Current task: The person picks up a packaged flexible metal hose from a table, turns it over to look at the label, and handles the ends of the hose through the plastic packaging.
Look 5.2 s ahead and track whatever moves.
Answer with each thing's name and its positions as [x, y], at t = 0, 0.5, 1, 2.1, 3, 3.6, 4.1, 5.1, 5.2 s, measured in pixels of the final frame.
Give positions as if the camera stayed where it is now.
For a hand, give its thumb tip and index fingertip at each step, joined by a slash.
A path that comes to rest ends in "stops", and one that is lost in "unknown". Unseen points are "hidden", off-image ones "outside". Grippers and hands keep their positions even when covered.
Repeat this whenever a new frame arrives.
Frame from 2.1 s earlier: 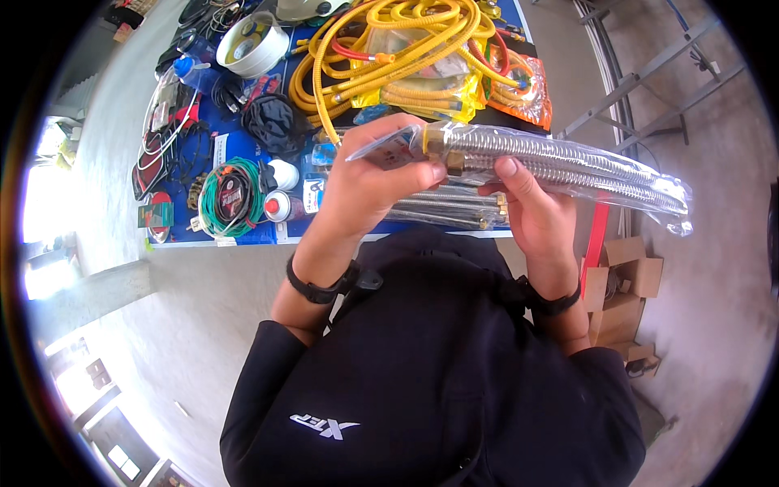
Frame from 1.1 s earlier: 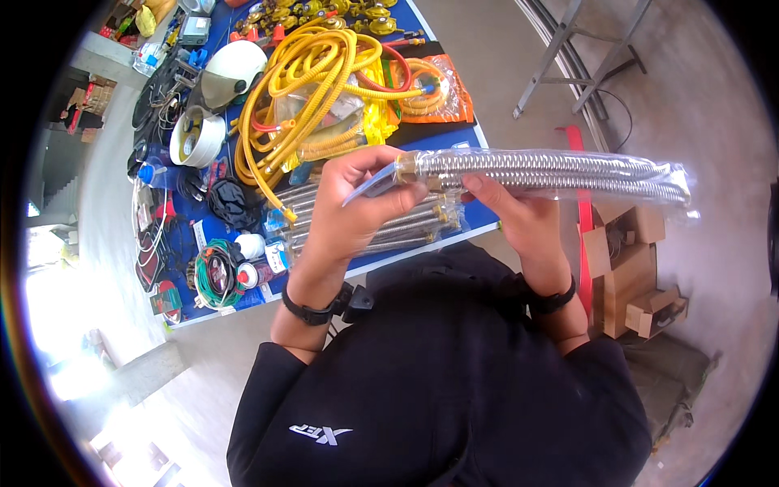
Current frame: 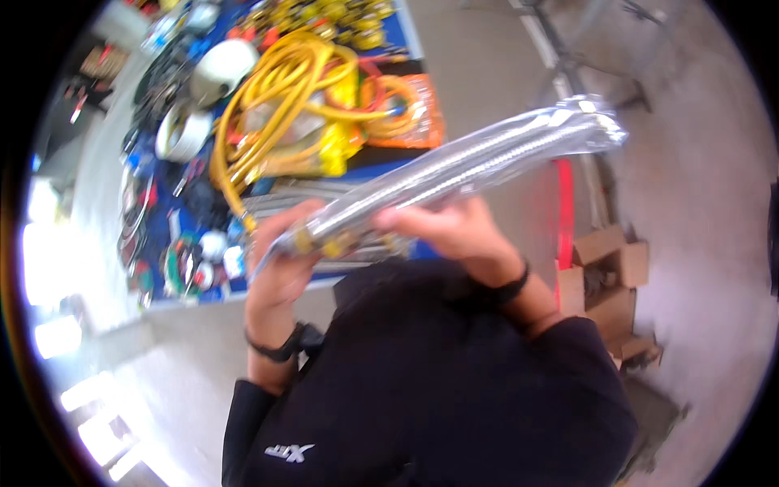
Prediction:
corrugated metal hoses in clear plastic packaging: [444, 173] [424, 177] [405, 184] [407, 180] [412, 181] [413, 199] [413, 184] [423, 181] [426, 182]
left hand: [320, 254]/[317, 206] [338, 232]/[350, 205] [352, 256]/[331, 222] [339, 256]/[323, 207] [335, 225]/[313, 198] [315, 220]/[301, 190] [320, 226]/[303, 190] [331, 217]/[308, 191] [329, 214]/[307, 189]
right hand: [378, 221]/[372, 197] [395, 202]/[388, 178] [386, 204]/[375, 182] [376, 198]/[369, 177] [383, 199]/[378, 175] [365, 221]/[353, 194] [368, 205]/[364, 179] [385, 194]/[374, 165] [381, 193]/[374, 161]

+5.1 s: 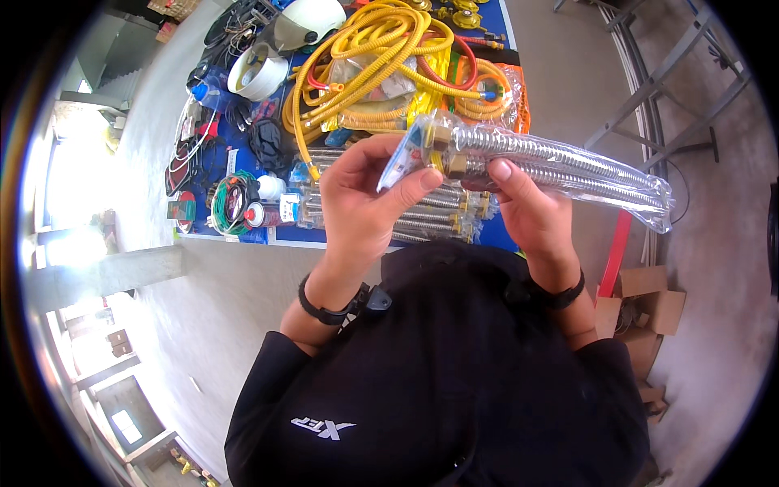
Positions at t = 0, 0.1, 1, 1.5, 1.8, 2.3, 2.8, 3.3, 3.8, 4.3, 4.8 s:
corrugated metal hoses in clear plastic packaging: [536, 163] [538, 165] [547, 153] [539, 139] [500, 106] [450, 195] [412, 241] [409, 260] [410, 270] stops
left hand: [434, 175]/[414, 143] [432, 171]/[413, 141] [454, 152]/[430, 113] [472, 118]/[436, 78] [424, 69]/[389, 48] [480, 180]/[489, 139] [468, 241]/[463, 217] [461, 263]/[457, 249] [459, 287]/[460, 270] [464, 288]/[464, 269] [469, 278]/[468, 265]
right hand: [495, 166]/[486, 136] [491, 164]/[486, 132] [499, 134]/[493, 107] [498, 114]/[482, 90] [455, 155]/[442, 118] [510, 187]/[528, 149] [494, 232]/[494, 222] [487, 255]/[477, 240] [487, 272]/[482, 258] [485, 284]/[483, 263] [488, 274]/[489, 256]

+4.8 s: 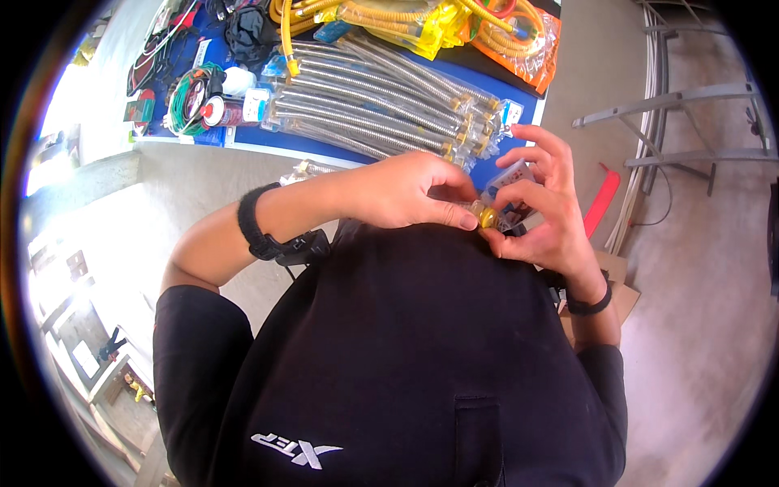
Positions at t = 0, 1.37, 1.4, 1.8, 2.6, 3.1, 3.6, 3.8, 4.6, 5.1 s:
left hand: [472, 227]/[468, 209] [469, 205]/[469, 180] [470, 204]/[469, 181] [472, 216]/[465, 189] [476, 219]/[467, 194] [459, 216]/[462, 192] [462, 214]/[453, 194] [459, 218]/[455, 198] [458, 221]/[461, 202] [458, 226]/[460, 201]
right hand: [493, 228]/[504, 207] [495, 209]/[498, 198] [495, 209]/[498, 199] [504, 187]/[509, 168] [499, 206]/[491, 180] [489, 210]/[488, 190] [489, 202]/[486, 185] [486, 213]/[485, 191] [485, 221]/[487, 206] [486, 222]/[488, 211]

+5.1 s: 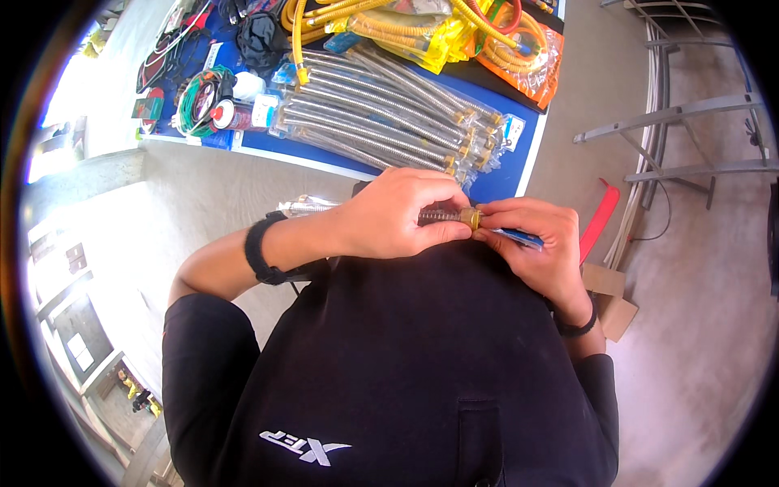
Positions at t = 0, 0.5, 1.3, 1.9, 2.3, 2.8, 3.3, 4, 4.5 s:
corrugated metal hoses in clear plastic packaging: [396, 213] [399, 220] [398, 219] [397, 219] [397, 217] [395, 219] [389, 226] stops
left hand: [458, 235]/[461, 211] [464, 226]/[456, 220] [464, 225]/[461, 220] [465, 213]/[462, 216] [459, 228]/[457, 212] [454, 234]/[449, 219] [442, 253]/[445, 236] [441, 243]/[446, 231] [441, 250]/[442, 230]
right hand: [486, 232]/[488, 221] [482, 236]/[484, 222] [484, 233]/[485, 217] [481, 236]/[482, 220] [483, 230]/[485, 213] [478, 243]/[484, 225] [474, 258]/[471, 229] [470, 253]/[469, 228] [468, 252]/[467, 226]

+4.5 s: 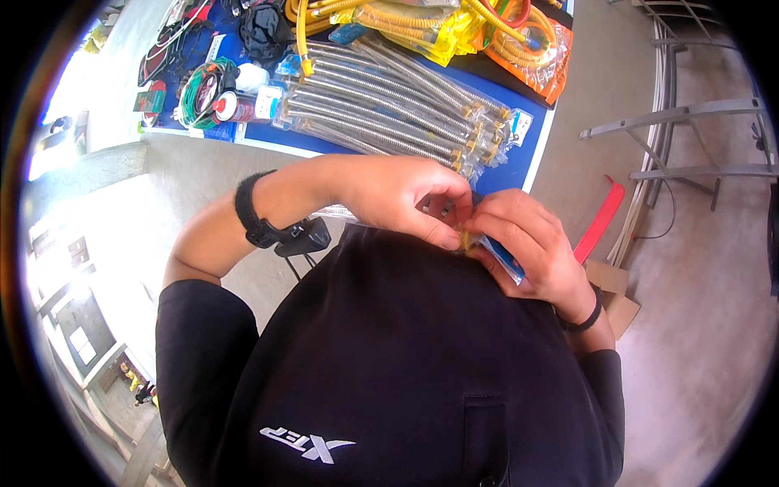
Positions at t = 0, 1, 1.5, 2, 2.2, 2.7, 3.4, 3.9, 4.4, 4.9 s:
corrugated metal hoses in clear plastic packaging: [392, 220] [394, 219] [391, 214] [348, 206] [343, 180] [384, 121] [405, 105] [402, 96] [394, 101] [394, 101]
left hand: [449, 248]/[449, 227] [448, 244]/[453, 226] [448, 233]/[452, 218] [405, 216]/[410, 207] [398, 200]/[401, 190] [431, 148]/[432, 126] [359, 139]/[370, 85] [355, 135]/[361, 97] [310, 59]/[301, 55] [313, 44]/[298, 37]
right hand: [476, 250]/[476, 224] [482, 243]/[483, 214] [474, 234]/[477, 205] [423, 221]/[432, 199] [413, 199]/[421, 193] [445, 124]/[448, 127] [423, 89]/[440, 70] [414, 85]/[415, 60] [378, 132]/[367, 117] [365, 132]/[365, 120]

